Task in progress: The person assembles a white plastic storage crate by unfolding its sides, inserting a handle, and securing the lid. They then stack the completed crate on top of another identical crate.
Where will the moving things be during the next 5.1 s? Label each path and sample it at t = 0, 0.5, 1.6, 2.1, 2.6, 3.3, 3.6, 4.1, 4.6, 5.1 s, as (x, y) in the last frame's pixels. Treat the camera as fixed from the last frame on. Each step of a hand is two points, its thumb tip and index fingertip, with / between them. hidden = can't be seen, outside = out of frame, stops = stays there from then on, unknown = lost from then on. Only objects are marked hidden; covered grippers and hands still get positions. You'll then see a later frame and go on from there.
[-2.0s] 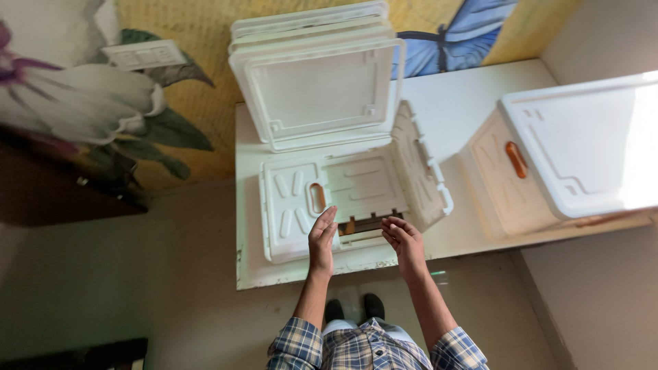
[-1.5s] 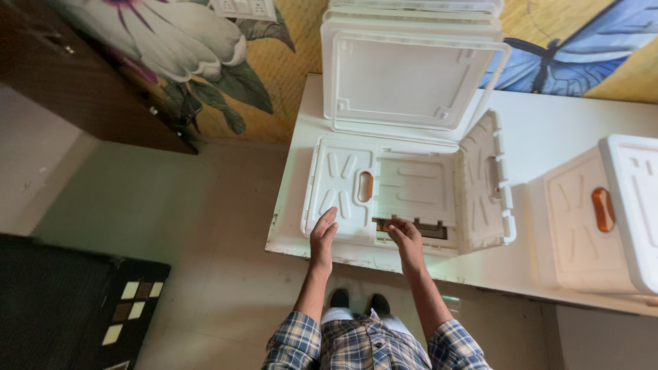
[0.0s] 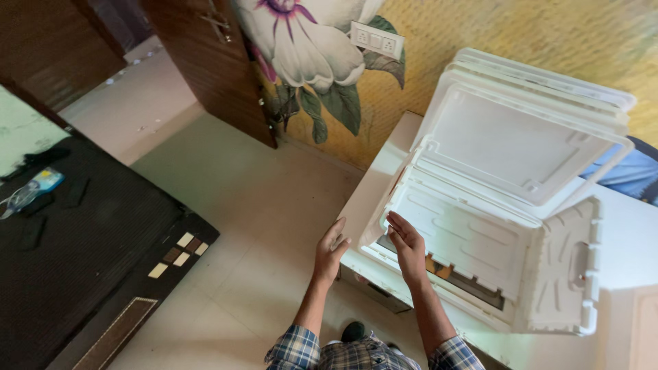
white folding crate with brown-handled doors: (468, 245) (467, 246) (463, 241) (463, 241) (462, 231) (470, 233) (473, 233) (477, 230) (481, 224) (481, 223)
left hand: (348, 239)/(343, 219) (332, 249)/(327, 225) (385, 260)/(386, 241) (416, 262)/(416, 249) (403, 238)/(409, 245) (416, 232)/(419, 234) (435, 222)/(435, 218) (456, 195)/(454, 184) (473, 167)/(468, 153) (475, 164)/(473, 147)
right hand: (391, 229)/(392, 214) (367, 232)/(370, 214) (421, 249)/(423, 237) (467, 277)/(470, 266) (481, 281)/(470, 278) (498, 279)/(490, 272) (511, 266)/(507, 258) (530, 231)/(533, 221) (540, 196)/(549, 186) (569, 207)/(583, 200)

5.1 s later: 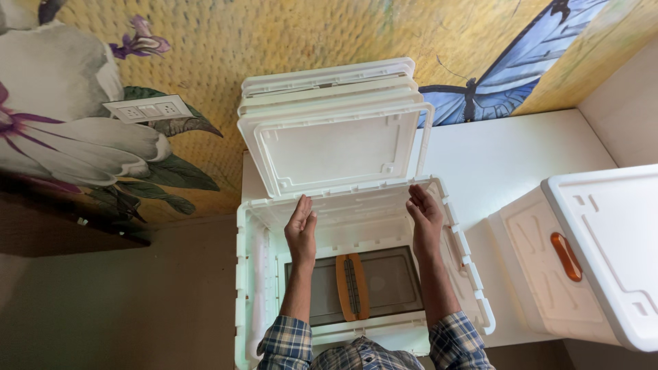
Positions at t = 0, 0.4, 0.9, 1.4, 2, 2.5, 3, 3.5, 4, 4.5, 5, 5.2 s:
left hand: (314, 213)/(303, 195) (332, 213)/(317, 193) (395, 229)/(362, 190) (414, 219)/(398, 183) (413, 216)/(404, 183) (377, 224)/(365, 191) (309, 239)/(283, 213) (277, 243)/(237, 230) (277, 244)/(239, 229) (279, 243)/(242, 227) (287, 243)/(283, 228) (306, 246)/(303, 235)
right hand: (411, 203)/(417, 186) (417, 202)/(427, 184) (427, 205)/(445, 185) (426, 204)/(449, 187) (420, 209)/(447, 187) (388, 214)/(404, 187) (332, 225)/(338, 197) (310, 225)/(312, 196) (311, 224)/(313, 195) (312, 225)/(314, 195) (338, 224)/(333, 214) (353, 229)/(350, 223)

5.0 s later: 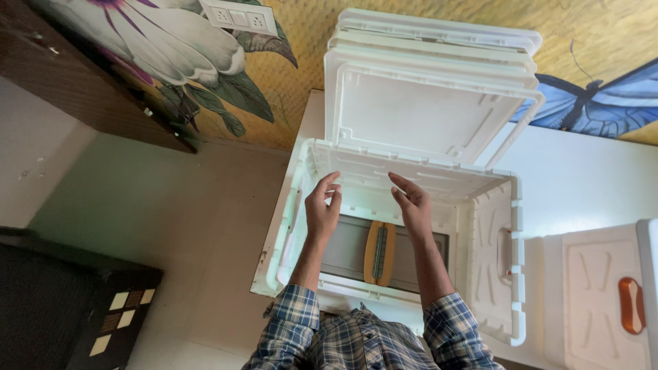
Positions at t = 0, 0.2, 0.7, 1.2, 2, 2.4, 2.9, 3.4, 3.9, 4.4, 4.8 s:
white folding crate with brown-handled doors: (393, 238) (393, 238) (393, 238) (392, 244) (394, 239) (397, 241) (393, 257) (391, 275) (403, 297) (407, 306) (409, 311)
left hand: (337, 190)/(337, 173) (353, 198)/(353, 186) (364, 208)/(361, 195) (365, 212)/(365, 204) (368, 208)/(372, 205) (369, 213)/(371, 208) (370, 239)/(371, 234) (368, 272)/(370, 266) (364, 296)/(367, 290) (358, 309)/(361, 304) (360, 311)/(362, 305)
right hand: (394, 188)/(391, 175) (405, 198)/(403, 190) (399, 215)/(407, 204) (397, 219)/(400, 214) (408, 213)/(407, 214) (412, 220)/(411, 218) (415, 258)/(417, 245) (410, 304)/(421, 284) (416, 340)/(422, 316) (414, 356)/(419, 333) outside/(476, 360)

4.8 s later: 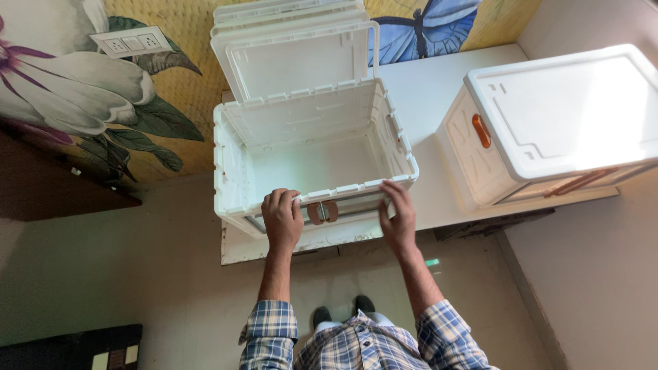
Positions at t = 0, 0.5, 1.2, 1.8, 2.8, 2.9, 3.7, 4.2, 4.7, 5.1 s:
left hand: (297, 200)/(297, 194) (298, 201)/(298, 196) (262, 220)/(251, 203) (247, 221)/(233, 207) (232, 220)/(234, 210) (230, 220)/(234, 210) (230, 221)/(230, 202) (239, 225)/(237, 205) (240, 218)/(238, 201) (239, 211)/(238, 198)
right hand: (382, 200)/(381, 184) (405, 195)/(415, 173) (394, 192)/(409, 174) (402, 190)/(409, 174) (407, 185)/(409, 176) (407, 184)/(409, 176) (405, 186)/(408, 176) (405, 188)/(408, 175) (394, 193)/(403, 180) (383, 194)/(387, 184)

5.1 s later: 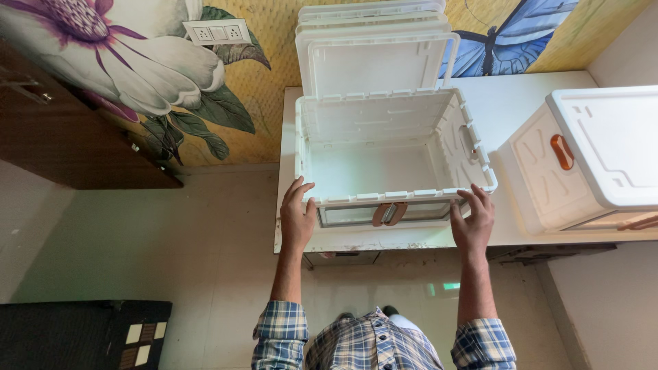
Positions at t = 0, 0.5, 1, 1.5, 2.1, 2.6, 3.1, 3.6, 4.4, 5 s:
left hand: (312, 198)/(312, 185) (329, 172)/(330, 160) (363, 109)/(362, 99) (328, 100)/(318, 88) (313, 115)/(299, 99) (318, 112)/(303, 95) (328, 94)/(322, 90) (346, 75)/(341, 73) (341, 55)/(342, 54) (343, 53)/(343, 59)
right hand: (453, 202)/(459, 193) (445, 170)/(447, 160) (429, 107)/(433, 93) (420, 101)/(428, 88) (386, 113)/(392, 94) (388, 115)/(393, 93) (390, 95)/(394, 83) (402, 70)/(406, 65) (421, 52)/(415, 53) (429, 46)/(420, 52)

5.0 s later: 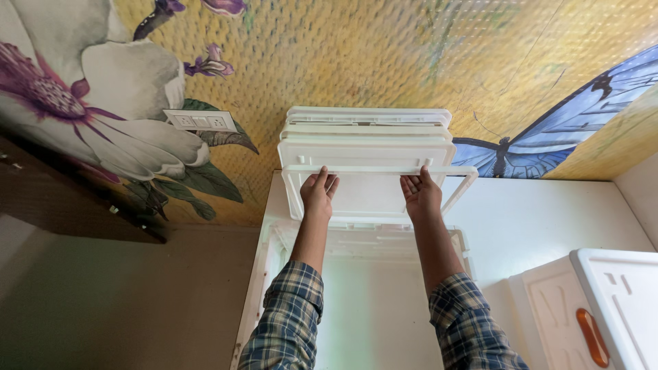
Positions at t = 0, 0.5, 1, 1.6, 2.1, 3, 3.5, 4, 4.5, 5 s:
white rectangular crate rim frame: (376, 199) (378, 212) (364, 248) (360, 305) (367, 320) (363, 320) (364, 324) (361, 325) stops
left hand: (324, 169)/(325, 175) (311, 192)/(312, 186) (294, 262)/(293, 252) (285, 358)/(280, 348) outside/(289, 362) outside/(285, 368) outside outside outside outside
right hand: (426, 169)/(416, 170) (431, 187)/(424, 183) (450, 263)/(434, 260) (447, 369)/(432, 353) outside outside outside outside outside outside

